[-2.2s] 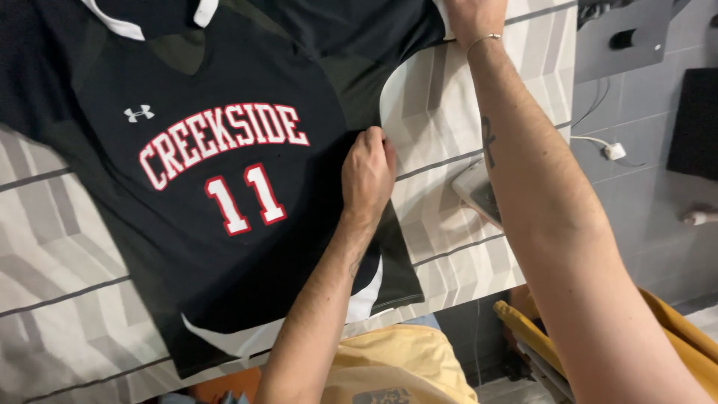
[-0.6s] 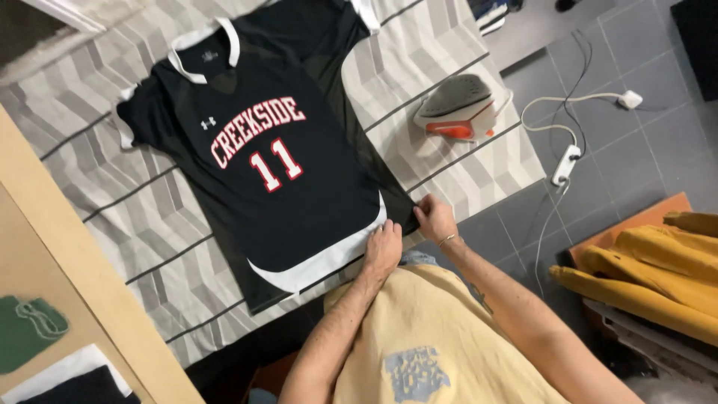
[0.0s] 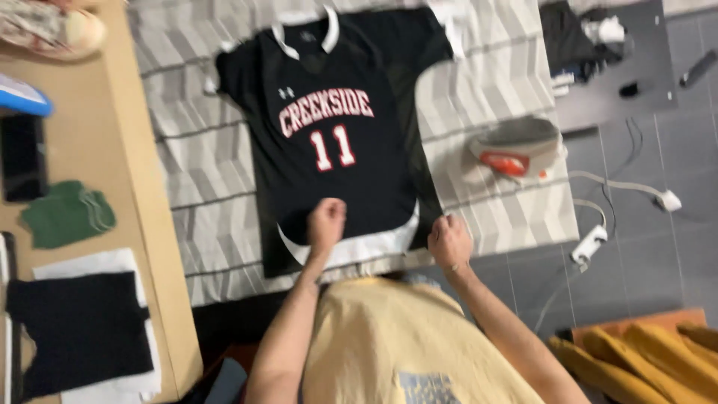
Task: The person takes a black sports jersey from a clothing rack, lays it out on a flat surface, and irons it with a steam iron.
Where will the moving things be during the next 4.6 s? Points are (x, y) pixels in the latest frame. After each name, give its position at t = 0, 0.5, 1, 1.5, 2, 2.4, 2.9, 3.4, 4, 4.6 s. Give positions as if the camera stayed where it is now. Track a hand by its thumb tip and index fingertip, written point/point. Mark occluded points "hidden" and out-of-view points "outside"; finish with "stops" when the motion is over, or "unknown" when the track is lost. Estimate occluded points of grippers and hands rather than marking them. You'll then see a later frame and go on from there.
left hand: (341, 205)/(342, 205) (218, 99)/(214, 99) (222, 80)/(221, 83) (201, 96)/(190, 86) (221, 59)/(214, 71) (181, 62)/(183, 65) (172, 87)/(176, 89) (181, 117)/(179, 121) (195, 124)/(194, 124) (195, 114)/(191, 120)
right hand: (434, 232)/(438, 228) (387, 187)/(390, 202) (391, 187)/(395, 202) (398, 186)/(403, 204) (388, 180)/(392, 200) (383, 180)/(386, 200) (386, 182)/(389, 202) stops

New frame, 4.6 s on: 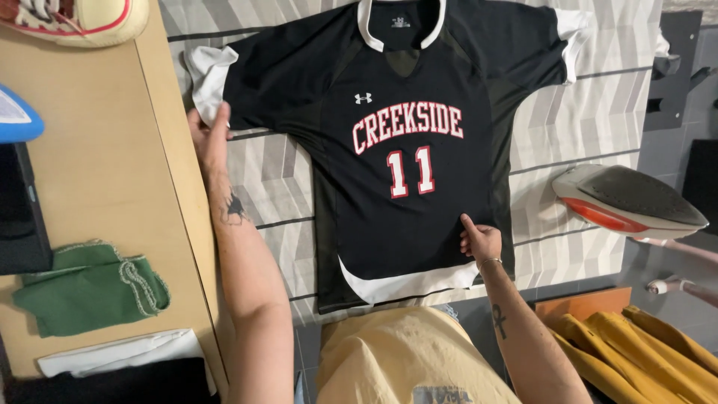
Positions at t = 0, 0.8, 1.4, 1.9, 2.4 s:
left hand: (222, 104)/(212, 109) (214, 95)/(197, 89) (302, 151)/(294, 148) (299, 155)/(294, 153) (315, 154)/(316, 139)
right hand: (462, 216)/(462, 236) (331, 240)/(346, 238) (321, 250)/(326, 226) (324, 255)/(312, 224) (339, 275)/(332, 252)

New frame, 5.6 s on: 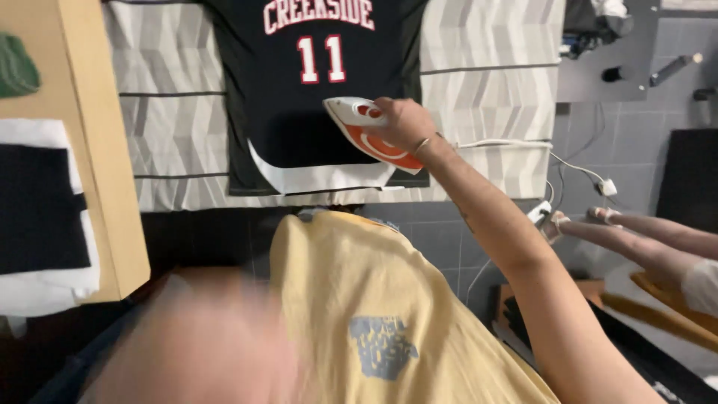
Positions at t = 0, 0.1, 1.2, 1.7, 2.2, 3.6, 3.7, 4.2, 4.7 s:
black Creekside sports jersey: (320, 40) (320, 40) (322, 39) (325, 39) (325, 34) (324, 37) (323, 36) (310, 37) (305, 39)
orange and white steam iron: (374, 132) (366, 135) (373, 149) (384, 176) (372, 141) (428, 138) (405, 135) (311, 151) (290, 165)
left hand: (283, 152)/(282, 108) (286, 142)/(286, 125) (294, 187)/(275, 175) (292, 190)/(271, 176) (291, 191)/(269, 173) (253, 174)/(241, 171) (248, 175)/(229, 173) (244, 185)/(236, 188) (244, 188)/(239, 191)
right hand: (366, 132)/(375, 106) (358, 136)/(365, 112) (361, 168)/(357, 140) (378, 194)/(365, 170) (362, 139)/(379, 123) (417, 138)/(437, 120) (394, 139)/(412, 114) (298, 155)/(306, 130) (284, 178)/(280, 151)

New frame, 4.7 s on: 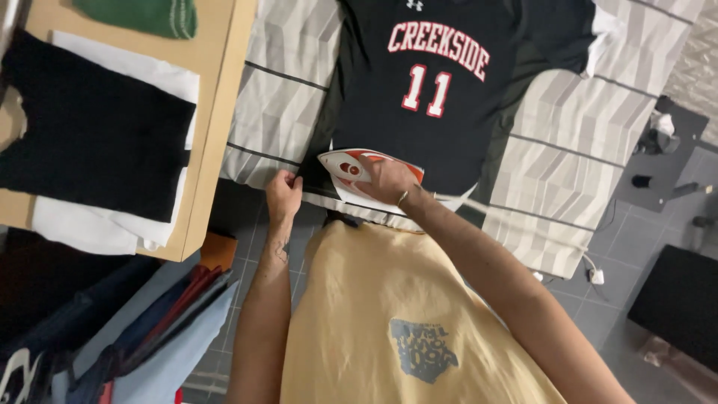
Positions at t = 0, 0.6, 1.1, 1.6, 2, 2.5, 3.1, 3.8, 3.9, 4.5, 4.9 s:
orange and white steam iron: (369, 176) (371, 191) (389, 154) (370, 158) (370, 180) (409, 195) (475, 144) (498, 147) (502, 148) (458, 136) (444, 133)
left hand: (301, 177)/(294, 178) (300, 181)/(287, 169) (320, 138)/(311, 140) (318, 138)/(309, 140) (315, 139)/(307, 139) (334, 133)/(336, 117) (390, 131)/(381, 101) (390, 133)/(384, 101) (391, 134)/(386, 102) (385, 138)/(383, 102) (368, 101)/(355, 80)
right hand: (357, 186)/(359, 159) (365, 207)/(359, 180) (381, 154)/(396, 134) (360, 169)/(362, 139) (361, 199)/(350, 173) (406, 198)/(415, 174) (478, 129)/(493, 134) (505, 134)/(514, 143) (512, 136)/(521, 143) (449, 137)/(465, 118) (429, 136)/(438, 112)

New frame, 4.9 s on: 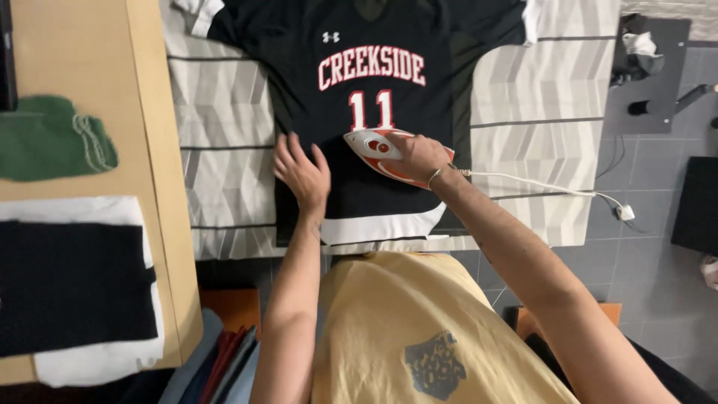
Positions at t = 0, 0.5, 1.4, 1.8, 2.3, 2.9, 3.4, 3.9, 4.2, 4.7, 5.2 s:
orange and white steam iron: (396, 155) (341, 143) (333, 147) (335, 173) (377, 139) (381, 156) (399, 211) (431, 222) (519, 235) (478, 114) (454, 74)
left hand: (314, 148)/(293, 133) (286, 136)/(276, 144) (277, 140)/(272, 145) (275, 140)/(271, 145) (333, 163)/(328, 140) (341, 185)/(326, 160) (322, 214)/(309, 192) (320, 215)/(308, 192) (325, 194)/(317, 168) (351, 116)/(331, 90) (359, 114)/(340, 86)
right hand: (382, 164)/(385, 136) (327, 143)/(339, 119) (319, 159)/(329, 134) (315, 191)/(317, 163) (375, 140)/(388, 116) (368, 164)/(371, 136) (394, 236)/(383, 209) (429, 243)/(441, 228) (517, 249)/(532, 245) (493, 103)/(479, 123) (453, 66)/(460, 87)

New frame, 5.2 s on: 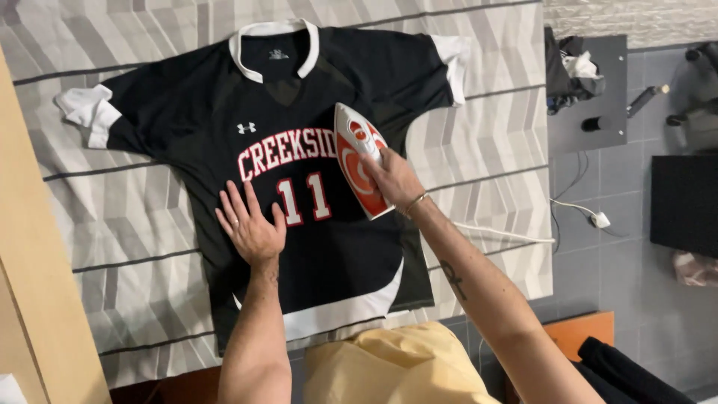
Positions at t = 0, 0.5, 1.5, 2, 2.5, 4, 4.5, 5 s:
orange and white steam iron: (363, 160) (365, 143) (395, 59) (410, 51) (436, 58) (304, 89) (300, 87) (289, 73)
left hand: (276, 205)/(247, 182) (276, 200)/(248, 177) (274, 196)/(244, 173) (274, 195)/(244, 173) (273, 196)/(243, 172) (271, 195)/(240, 173) (273, 195)/(241, 172) (236, 186)/(214, 163)
right hand: (359, 154)/(373, 172) (356, 141)/(370, 154) (383, 52)/(417, 54) (399, 40)/(440, 45) (434, 55)/(471, 56) (295, 95)/(332, 83) (290, 94)/(327, 78) (279, 94)/(325, 77)

